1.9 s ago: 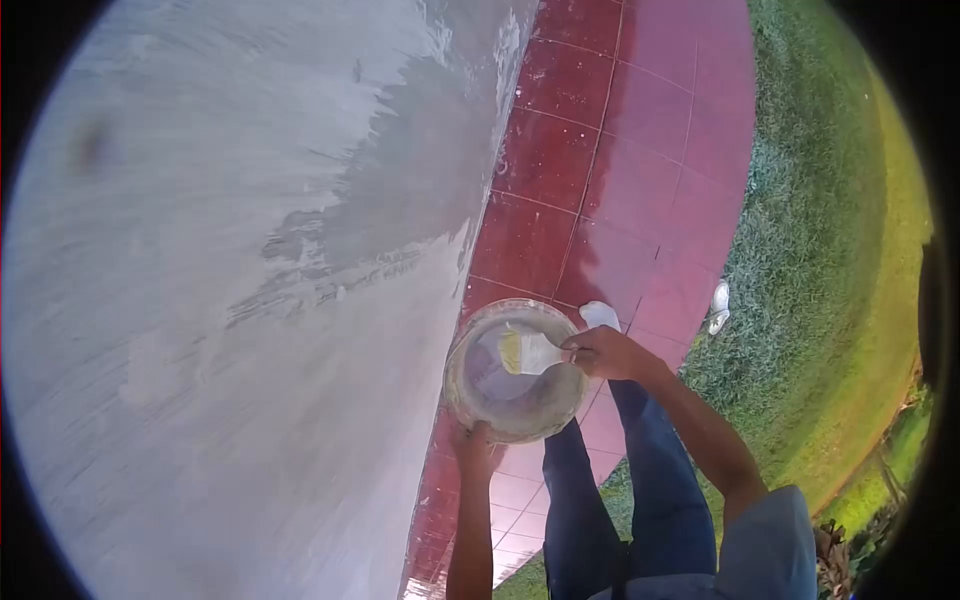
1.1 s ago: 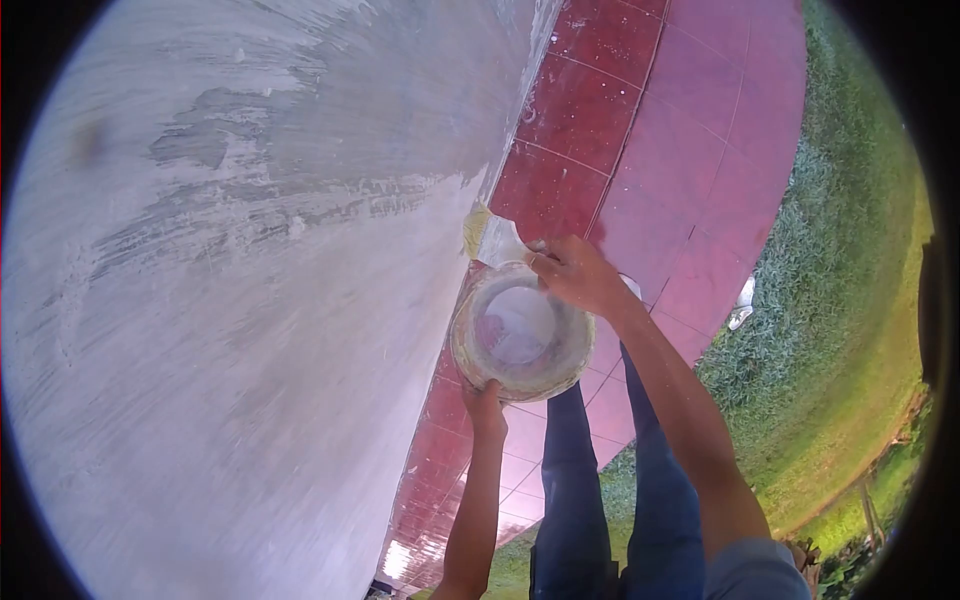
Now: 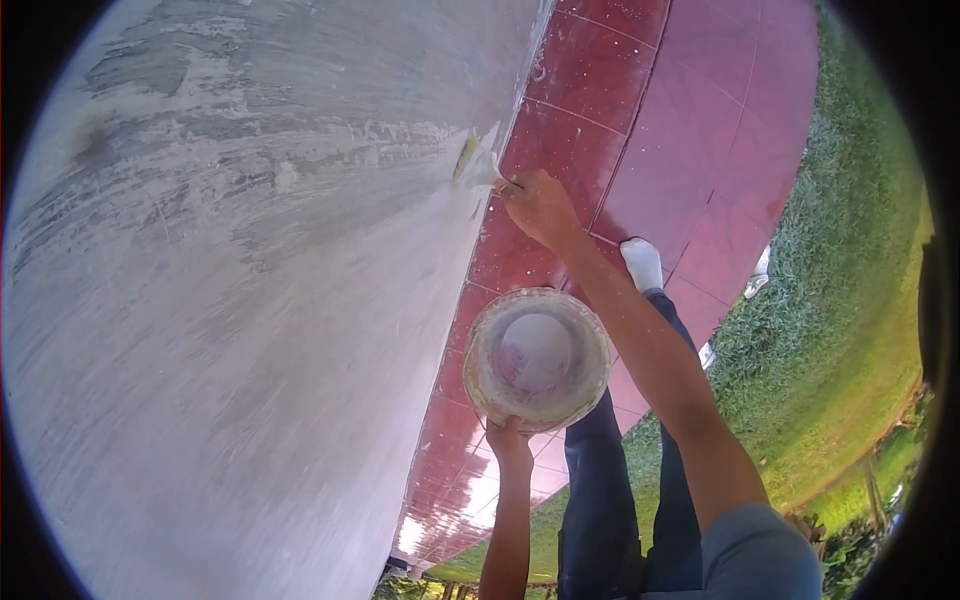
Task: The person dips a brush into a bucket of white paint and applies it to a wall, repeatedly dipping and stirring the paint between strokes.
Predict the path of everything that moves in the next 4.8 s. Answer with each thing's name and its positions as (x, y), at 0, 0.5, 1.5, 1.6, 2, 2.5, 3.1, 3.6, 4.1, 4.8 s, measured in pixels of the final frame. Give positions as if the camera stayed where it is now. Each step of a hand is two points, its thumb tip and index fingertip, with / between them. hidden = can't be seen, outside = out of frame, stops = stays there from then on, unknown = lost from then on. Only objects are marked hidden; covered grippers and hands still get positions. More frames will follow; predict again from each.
white paintbrush with yellow bristles: (482, 168) (431, 166) (460, 148) (495, 149) (444, 180) (485, 177) (382, 302) (532, 217) outside outside
paint-stained round bucket: (537, 360) (541, 365) (543, 388) (545, 389) (545, 392) (539, 400) (548, 416) (536, 449) (561, 403) (604, 401)
left hand: (520, 416)/(507, 395) (523, 424)/(511, 404) (528, 446)/(509, 422) (530, 450)/(512, 427) (528, 454)/(511, 430) (524, 461)/(506, 439) (535, 471)/(517, 446) (511, 520)/(494, 490) (552, 485)/(538, 471) (584, 483)/(564, 463)
right hand: (501, 183)/(511, 197) (462, 181)/(452, 189) (488, 166)/(482, 182) (522, 166)/(521, 182) (485, 217)/(501, 239) (509, 190)/(507, 200) (460, 322)/(463, 327) (556, 227)/(565, 230) outside outside

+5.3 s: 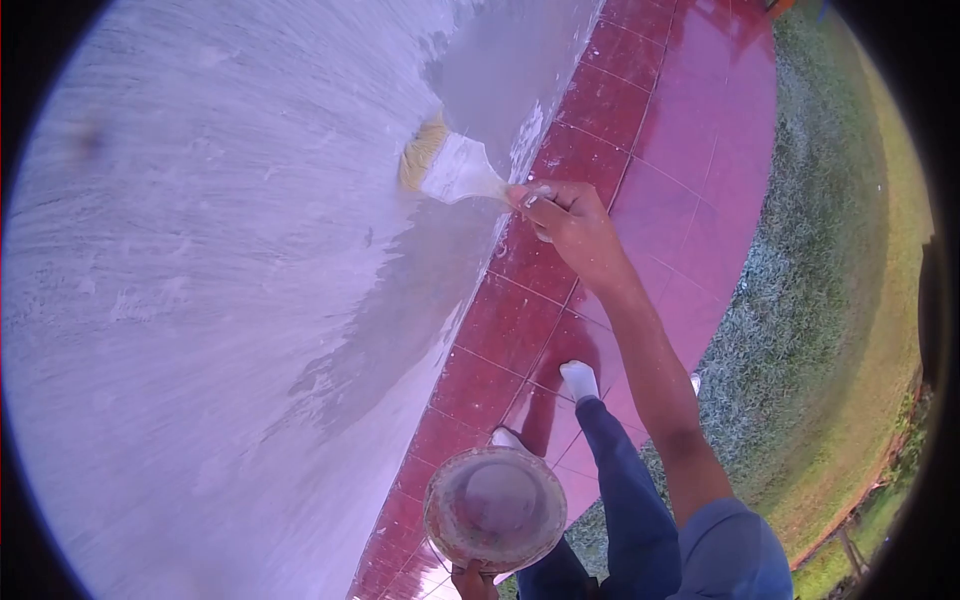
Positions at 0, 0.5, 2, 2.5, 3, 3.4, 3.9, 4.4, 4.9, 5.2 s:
white paintbrush with yellow bristles: (462, 171) (510, 232) outside outside outside outside outside outside (461, 455) (409, 417)
paint-stained round bucket: (495, 508) (505, 514) outside outside outside outside outside outside (474, 539) (480, 492)
left hand: (480, 562)/(470, 544) (491, 570)/(480, 552) outside outside outside outside outside outside (455, 577)/(446, 561) (456, 522)/(451, 511)
right hand: (515, 189)/(518, 220) (524, 236)/(526, 248) outside outside outside outside outside outside (477, 473)/(474, 460) (419, 435)/(422, 426)

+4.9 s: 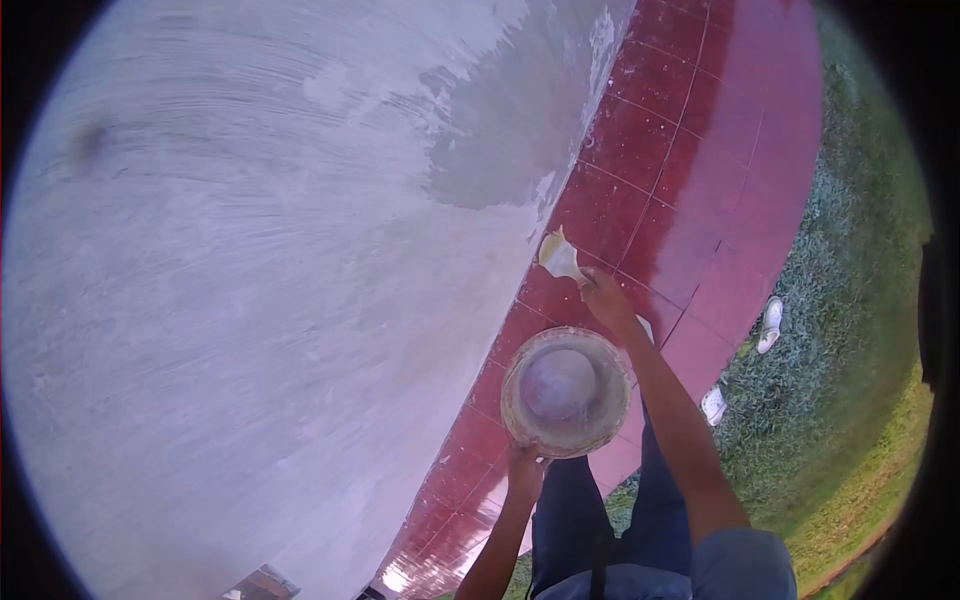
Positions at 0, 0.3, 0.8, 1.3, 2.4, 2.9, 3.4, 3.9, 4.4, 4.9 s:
white paintbrush with yellow bristles: (562, 259) (508, 230) (479, 250) (524, 224) (508, 220) (498, 242) (501, 242) (488, 264) (490, 263) (491, 274)
paint-stained round bucket: (566, 391) (571, 357) (535, 368) (537, 374) (534, 374) (539, 380) (538, 382) (541, 384) (537, 387) (533, 389)
left hand: (538, 443)/(528, 425) (542, 389)/(536, 381) (513, 401)/(508, 390) (510, 407)/(504, 395) (511, 410)/(503, 396) (516, 415)/(510, 404) (518, 416)/(513, 406) (517, 418)/(512, 407) (513, 420)/(509, 411) (510, 424)/(506, 414)
right hand: (580, 279)/(576, 271) (517, 248)/(520, 245) (501, 263)/(496, 261) (535, 237)/(539, 244) (520, 239)/(525, 247) (514, 253)/(510, 258) (513, 262)/(517, 268) (506, 276)/(502, 282) (503, 283)/(506, 290) (508, 286)/(506, 291)

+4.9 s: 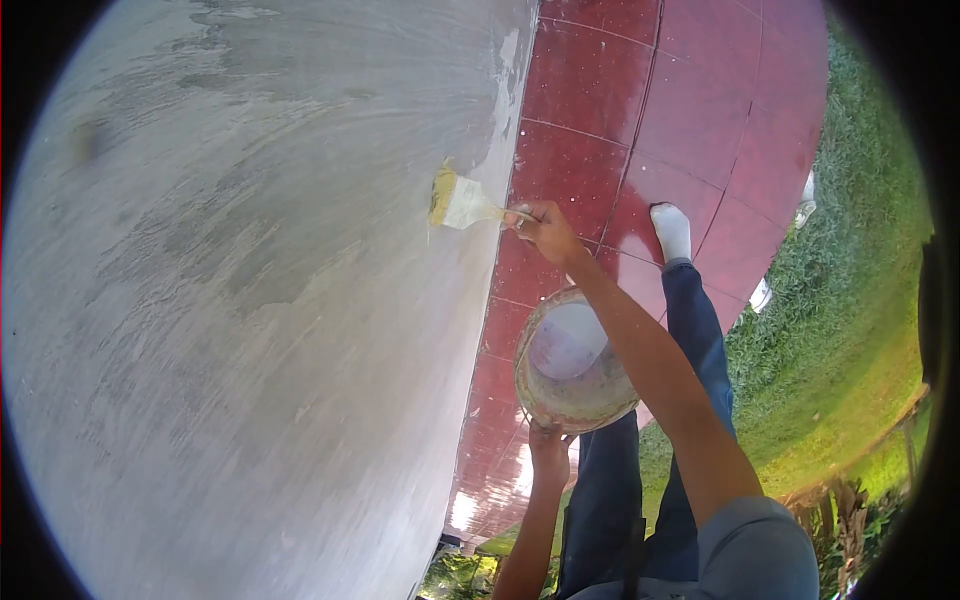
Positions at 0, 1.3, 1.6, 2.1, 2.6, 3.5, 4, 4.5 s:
white paintbrush with yellow bristles: (470, 204) (499, 183) (400, 347) (519, 206) (341, 368) (435, 299) (486, 221) (454, 232)
paint-stained round bucket: (581, 358) (579, 363) (592, 353) (580, 364) (592, 341) (595, 358) (581, 366) (591, 367)
right hand: (504, 216)/(502, 226) (518, 202)/(530, 211) (469, 390)/(473, 381) (536, 218)/(540, 227) (448, 413)/(450, 395) (478, 344)/(488, 344) (519, 236)/(522, 244) (488, 273)/(506, 288)

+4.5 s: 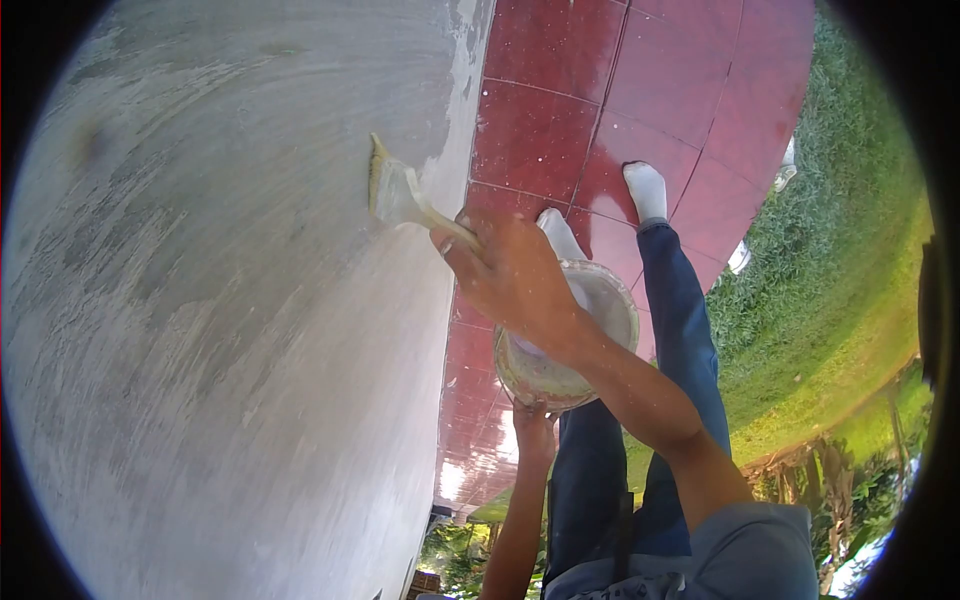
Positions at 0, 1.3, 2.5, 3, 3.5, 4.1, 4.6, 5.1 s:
white paintbrush with yellow bristles: (402, 196) (314, 365) (466, 165) (446, 181) (433, 206) (478, 201) (473, 191) (333, 406)
paint-stained round bucket: (567, 334) (583, 318) (566, 341) (575, 341) (573, 339) (578, 342) (571, 341) (585, 338)
right hand: (443, 239)/(465, 255) (426, 343)/(440, 339) (483, 185)/(485, 185) (473, 205)/(465, 191) (463, 240)/(455, 228) (499, 232)/(489, 218) (482, 225)/(473, 211) (397, 405)/(375, 379)

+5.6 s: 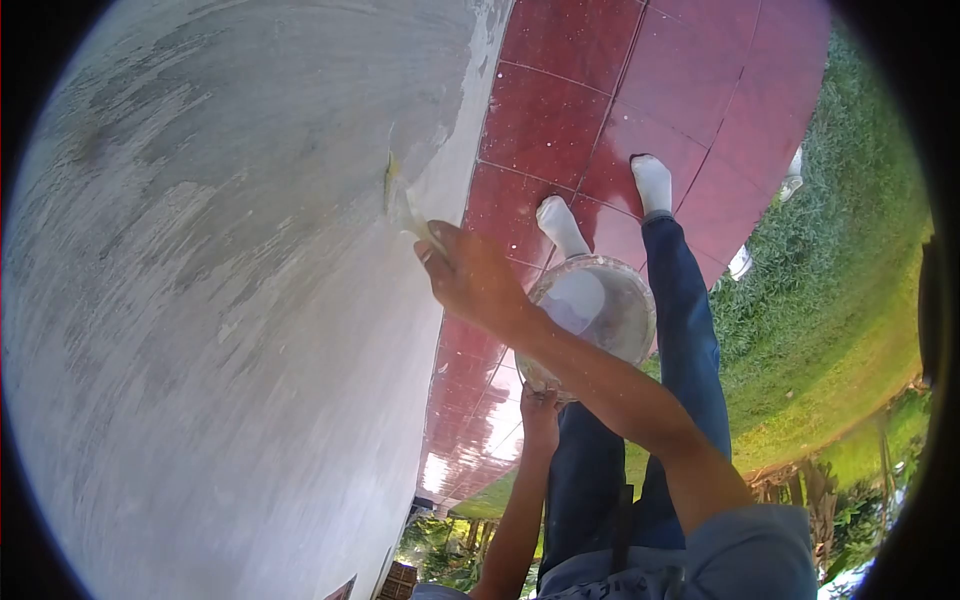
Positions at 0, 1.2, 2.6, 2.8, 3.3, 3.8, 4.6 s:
white paintbrush with yellow bristles: (405, 210) (280, 348) (248, 455) (385, 197) (471, 168) (496, 133) (464, 158)
right hand: (432, 248)/(437, 243) (363, 358)/(347, 340) (366, 446)/(348, 414) (438, 213)/(429, 212) (504, 178)/(503, 190) (496, 157)/(500, 167) (485, 168)/(493, 182)

